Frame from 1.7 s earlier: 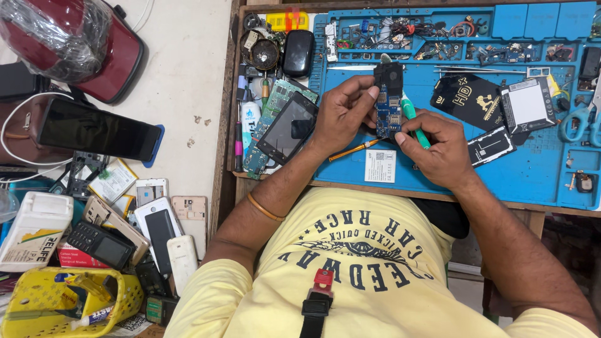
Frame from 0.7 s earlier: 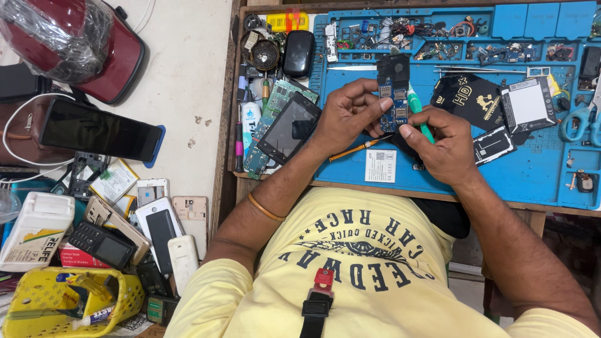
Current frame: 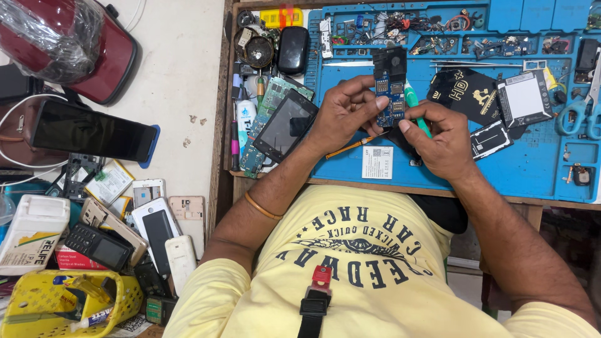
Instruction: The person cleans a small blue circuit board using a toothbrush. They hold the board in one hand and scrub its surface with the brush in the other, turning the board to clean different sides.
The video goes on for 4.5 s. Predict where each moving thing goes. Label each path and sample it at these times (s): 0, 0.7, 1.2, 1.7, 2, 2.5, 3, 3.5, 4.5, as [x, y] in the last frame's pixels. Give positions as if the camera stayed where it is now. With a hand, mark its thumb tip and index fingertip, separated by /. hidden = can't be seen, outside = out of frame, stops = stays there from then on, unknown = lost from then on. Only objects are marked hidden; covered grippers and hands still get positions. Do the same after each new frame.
small blue circuit board: [390, 87] [389, 88] [389, 88] [390, 93] [390, 93] [390, 92] [388, 91] [393, 92] [402, 86]
green and white toothbrush: [411, 97] [413, 97] [428, 91] [414, 96] [417, 95] [426, 91] [433, 86] [418, 96] [424, 92]
left hand: [380, 103]/[386, 81] [379, 101]/[387, 89] [378, 101]/[381, 73] [377, 101]/[385, 78] [377, 102]/[384, 80] [378, 102]/[383, 80] [377, 98]/[381, 87] [381, 100]/[382, 100] [383, 103]/[395, 92]
right hand: [403, 125]/[402, 121] [403, 125]/[402, 117] [405, 121]/[406, 109] [396, 126]/[397, 116] [396, 126]/[400, 117] [398, 127]/[408, 118] [410, 118]/[413, 112] [404, 124]/[405, 118] [417, 117]/[412, 115]

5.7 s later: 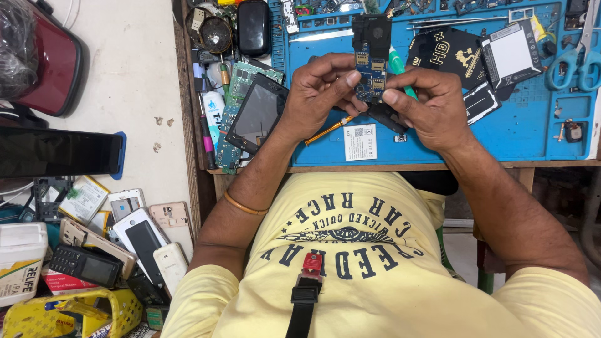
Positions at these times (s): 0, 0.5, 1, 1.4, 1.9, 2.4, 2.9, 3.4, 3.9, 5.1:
small blue circuit board: [371, 58] [371, 57] [347, 64] [316, 42] [320, 41] [324, 44] [317, 44] [330, 52] [342, 67] [322, 49]
green and white toothbrush: [396, 63] [400, 57] [407, 62] [404, 60] [364, 85] [365, 77] [365, 75] [368, 85] [384, 85] [362, 87]
left hand: [351, 77]/[364, 62] [353, 78]/[361, 63] [353, 84]/[366, 57] [291, 42]/[345, 23] [285, 41]/[342, 33] [286, 41]/[347, 45] [280, 42]/[339, 40] [294, 45]/[350, 54] [311, 53]/[345, 89] [288, 46]/[344, 49]
right hand: [388, 96]/[387, 92] [393, 89]/[390, 85] [380, 98]/[383, 86] [412, 82]/[410, 49] [373, 103]/[367, 79] [370, 103]/[359, 79] [372, 100]/[361, 76] [390, 96]/[372, 83] [396, 87]/[375, 88] [390, 87]/[371, 86]

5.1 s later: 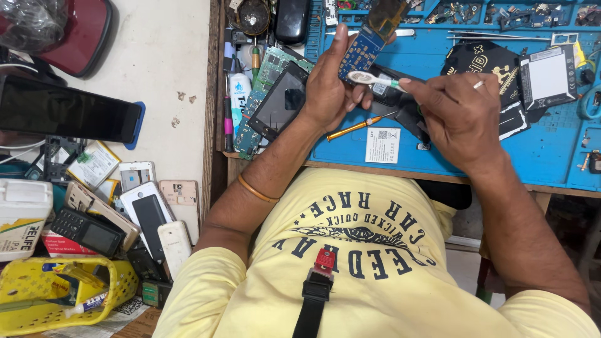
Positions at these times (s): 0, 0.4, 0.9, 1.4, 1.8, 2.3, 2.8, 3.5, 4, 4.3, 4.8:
small blue circuit board: [372, 40] [376, 41] [380, 40] [385, 41] [394, 48] [401, 59] [410, 63] [432, 88] [421, 61] [422, 57] [422, 52]
green and white toothbrush: [404, 85] [422, 70] [457, 54] [416, 62] [416, 63] [456, 41] [467, 38] [475, 46] [454, 53] [453, 52] [449, 50]
left hand: [338, 32]/[392, 44] [340, 32]/[395, 45] [345, 32]/[394, 51] [349, 36]/[384, 66] [361, 42]/[381, 81] [391, 73]/[391, 53] [395, 74]/[400, 57] [408, 129]/[427, 87] [407, 104]/[416, 60] [407, 101]/[416, 54] [407, 97]/[417, 50]
right hand: [433, 89]/[414, 85] [441, 83]/[422, 73] [466, 68]/[464, 51] [435, 82]/[421, 61] [431, 84]/[421, 61] [447, 78]/[436, 67] [452, 74]/[447, 74] [467, 69]/[458, 80] [437, 88]/[434, 81] stops

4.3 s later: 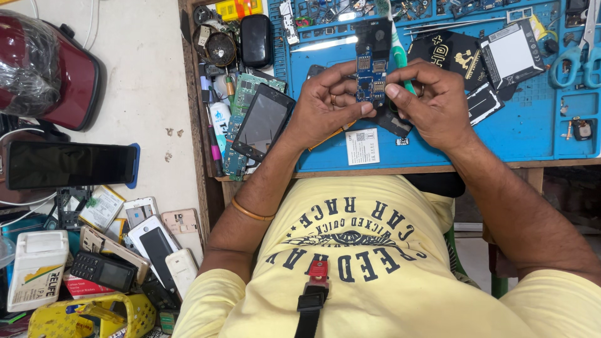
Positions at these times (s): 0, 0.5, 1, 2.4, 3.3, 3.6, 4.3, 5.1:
small blue circuit board: [373, 64] [372, 59] [372, 67] [365, 81] [356, 83] [353, 80] stops
green and white toothbrush: [399, 54] [395, 53] [393, 56] [388, 69] [378, 74] [377, 74] [394, 63] [393, 64]
left hand: [367, 106]/[368, 62] [367, 102]/[367, 58] [350, 81]/[360, 69] [349, 79]/[350, 71] [340, 74]/[341, 74] [336, 71]/[337, 71] [336, 75]/[327, 42] [317, 61]/[326, 49]
right hand: [390, 89]/[387, 82] [390, 90]/[387, 83] [389, 90]/[387, 89] [379, 103]/[383, 100] [374, 111]/[374, 105] [375, 110]/[374, 106] [374, 103]/[379, 93] [379, 108]/[381, 99]

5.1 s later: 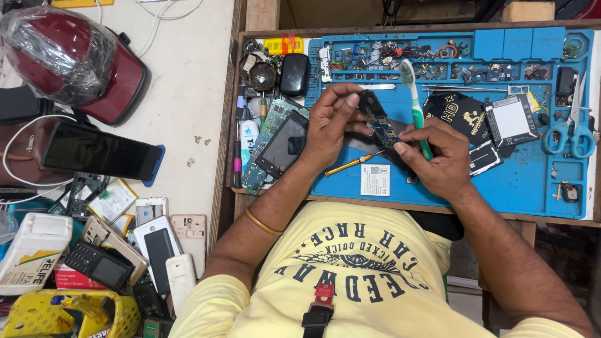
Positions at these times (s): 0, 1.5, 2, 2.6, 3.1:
small blue circuit board: [378, 119] [371, 135] [365, 135] [371, 133] [388, 111]
green and white toothbrush: [417, 113] [401, 116] [386, 126] [393, 118] [430, 98]
left hand: [353, 99]/[361, 91] [360, 108]/[365, 109] [358, 106]/[363, 109] [362, 105]/[370, 97] [376, 115]/[377, 108]
right hand: [400, 148]/[402, 140] [383, 154]/[388, 152] [377, 163]/[381, 159] [384, 154]/[386, 156] [406, 134]/[408, 133]

